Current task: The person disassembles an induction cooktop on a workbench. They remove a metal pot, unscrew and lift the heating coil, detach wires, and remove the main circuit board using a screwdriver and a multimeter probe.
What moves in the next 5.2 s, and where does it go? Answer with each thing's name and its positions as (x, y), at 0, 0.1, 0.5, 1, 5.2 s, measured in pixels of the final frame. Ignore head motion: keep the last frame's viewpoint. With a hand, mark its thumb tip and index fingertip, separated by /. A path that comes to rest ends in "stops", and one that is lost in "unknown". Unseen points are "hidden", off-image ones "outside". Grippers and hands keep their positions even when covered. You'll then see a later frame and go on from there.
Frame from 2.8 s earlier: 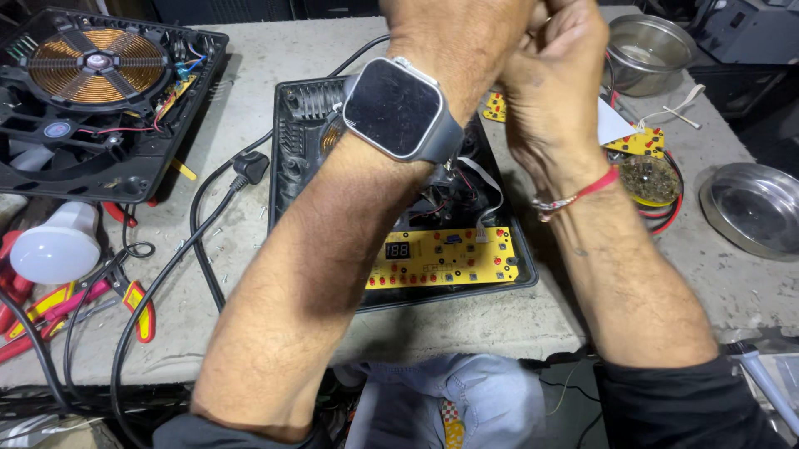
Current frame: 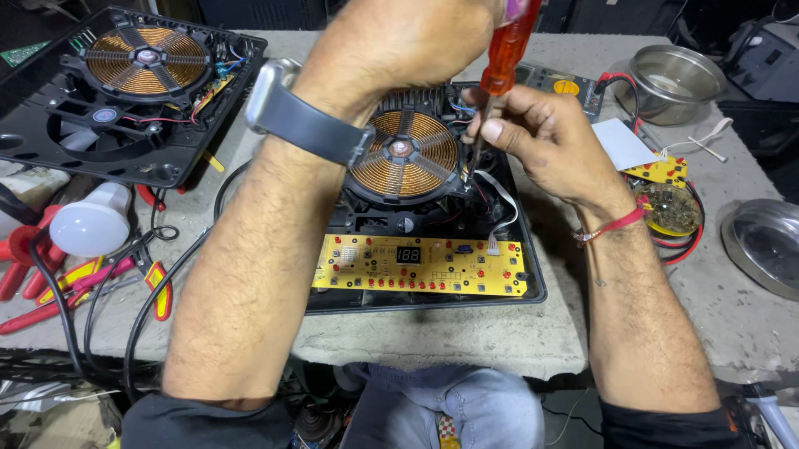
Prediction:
red-handled screwdriver: (496, 85) (500, 86) (524, 75) (568, 76) (437, 23)
right hand: (483, 132)/(472, 108) (464, 147)/(463, 104) (482, 129)/(486, 98) (537, 98)/(543, 71) (427, 56)/(424, 36)

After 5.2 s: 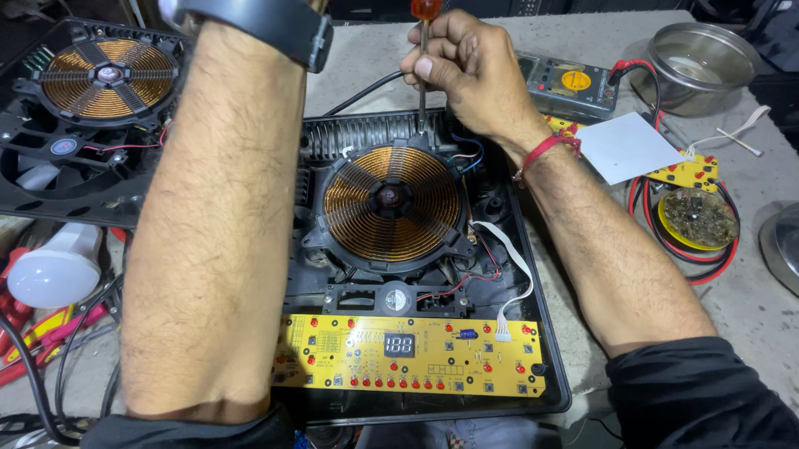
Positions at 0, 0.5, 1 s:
red-handled screwdriver: (426, 17) (426, 13) (450, 11)

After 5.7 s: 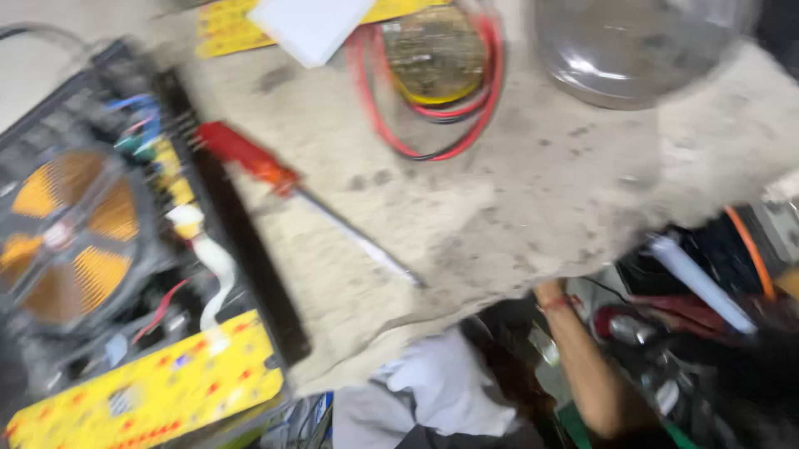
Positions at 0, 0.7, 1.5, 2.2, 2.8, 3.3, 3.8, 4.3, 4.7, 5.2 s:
red-handled screwdriver: (287, 186) (287, 186) (287, 186) (287, 186) (287, 186) (287, 186) (287, 186) (287, 186) (272, 169) hidden
copper heating coil: (60, 237) (99, 199) (55, 171) (1, 149) (22, 161) outside (0, 82) outside stops
left hand: (11, 359)/(11, 347) (5, 336)/outside outside outside outside outside outside outside outside outside
right hand: (531, 235)/(537, 236) (439, 260)/(447, 245) (88, 183)/(84, 155) (41, 160)/(58, 141) (106, 222)/(155, 211) (83, 24)/(161, 46) (165, 59)/(230, 65) (261, 105)/(261, 69) (291, 137)/(261, 80) outside

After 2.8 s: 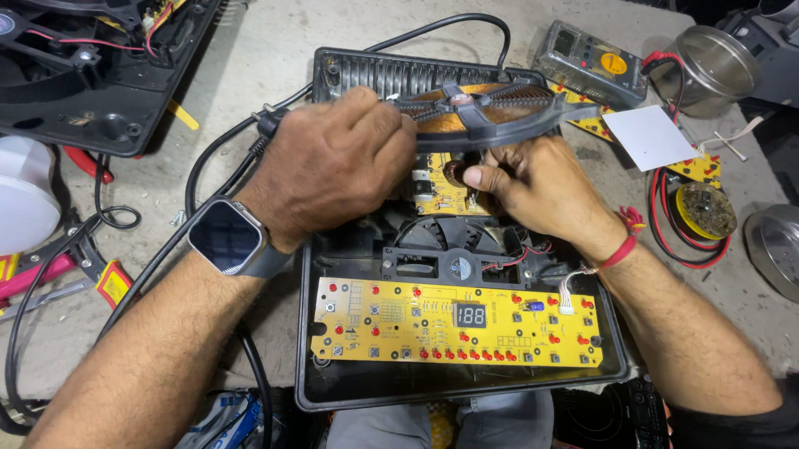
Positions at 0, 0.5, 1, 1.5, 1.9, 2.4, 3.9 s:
red-handled screwdriver: (594, 228) (594, 228) (594, 228) (594, 228) (591, 222) (750, 13) (364, 78)
copper heating coil: (464, 110) (425, 27) (389, 26) (396, 21) stops
left hand: (404, 139)/(399, 129) (341, 18)/(329, 28) (315, 9)/(304, 11) (302, 2)/outside (362, 69)/(361, 50) (439, 136)/(448, 109) (378, 156)/(400, 143)
right hand: (463, 180)/(493, 194) (599, 87)/(573, 111) (566, 117)/(576, 142) (570, 174)/(569, 151) (565, 202)/(557, 155) (654, 34)/outside outside

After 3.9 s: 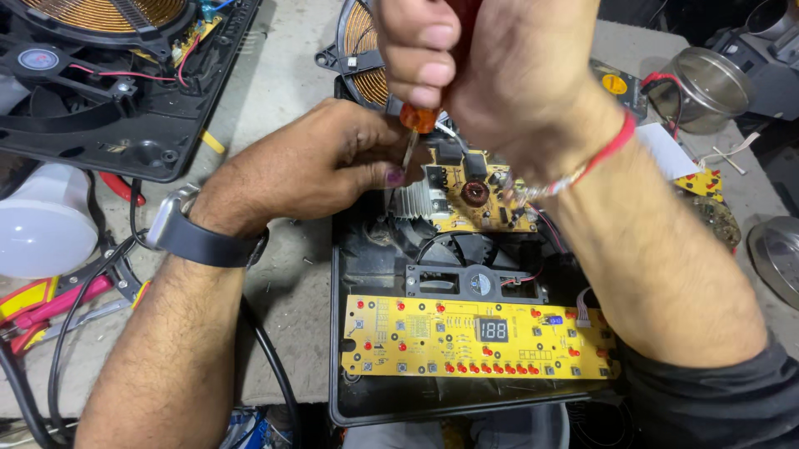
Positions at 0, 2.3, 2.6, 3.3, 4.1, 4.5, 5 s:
red-handled screwdriver: (418, 120) (446, 85) (434, 95) (395, 80) (411, 107) (447, 88) (440, 94)
left hand: (403, 179)/(423, 166) (472, 102)/(474, 77) (463, 117)/(442, 83) (442, 135)/(411, 128) (432, 187)/(413, 178) (440, 179)/(394, 155) (414, 184)/(386, 173)
right hand: outside/(437, 20) (480, 19)/(468, 34) outside outside (415, 114)/(432, 42) (413, 124)/(410, 96) (407, 151)/(391, 118)

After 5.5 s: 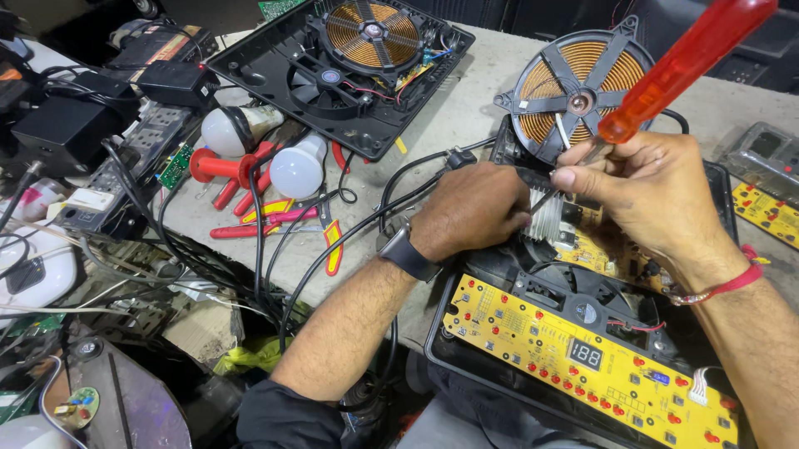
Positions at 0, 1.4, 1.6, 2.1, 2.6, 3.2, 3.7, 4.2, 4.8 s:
red-handled screwdriver: (617, 128) (696, 181) (682, 183) (659, 181) (668, 176) (656, 147) (628, 191) (634, 185) (613, 179)
left hand: (521, 222)/(513, 214) (512, 186)/(514, 179) (546, 212)/(550, 202) (601, 196)/(628, 139) (672, 158)/(701, 101) (693, 170)/(674, 111) (673, 225)/(672, 191) (628, 241)/(636, 226) (614, 255)/(608, 195)
right hand: (561, 174)/(564, 155) (626, 217)/(647, 211) (618, 216)/(638, 205) (596, 224)/(628, 227) (603, 221)/(619, 219) (766, 106)/(775, 58) (767, 103)/(706, 90) (689, 120)/(665, 126) (612, 206)/(625, 154)

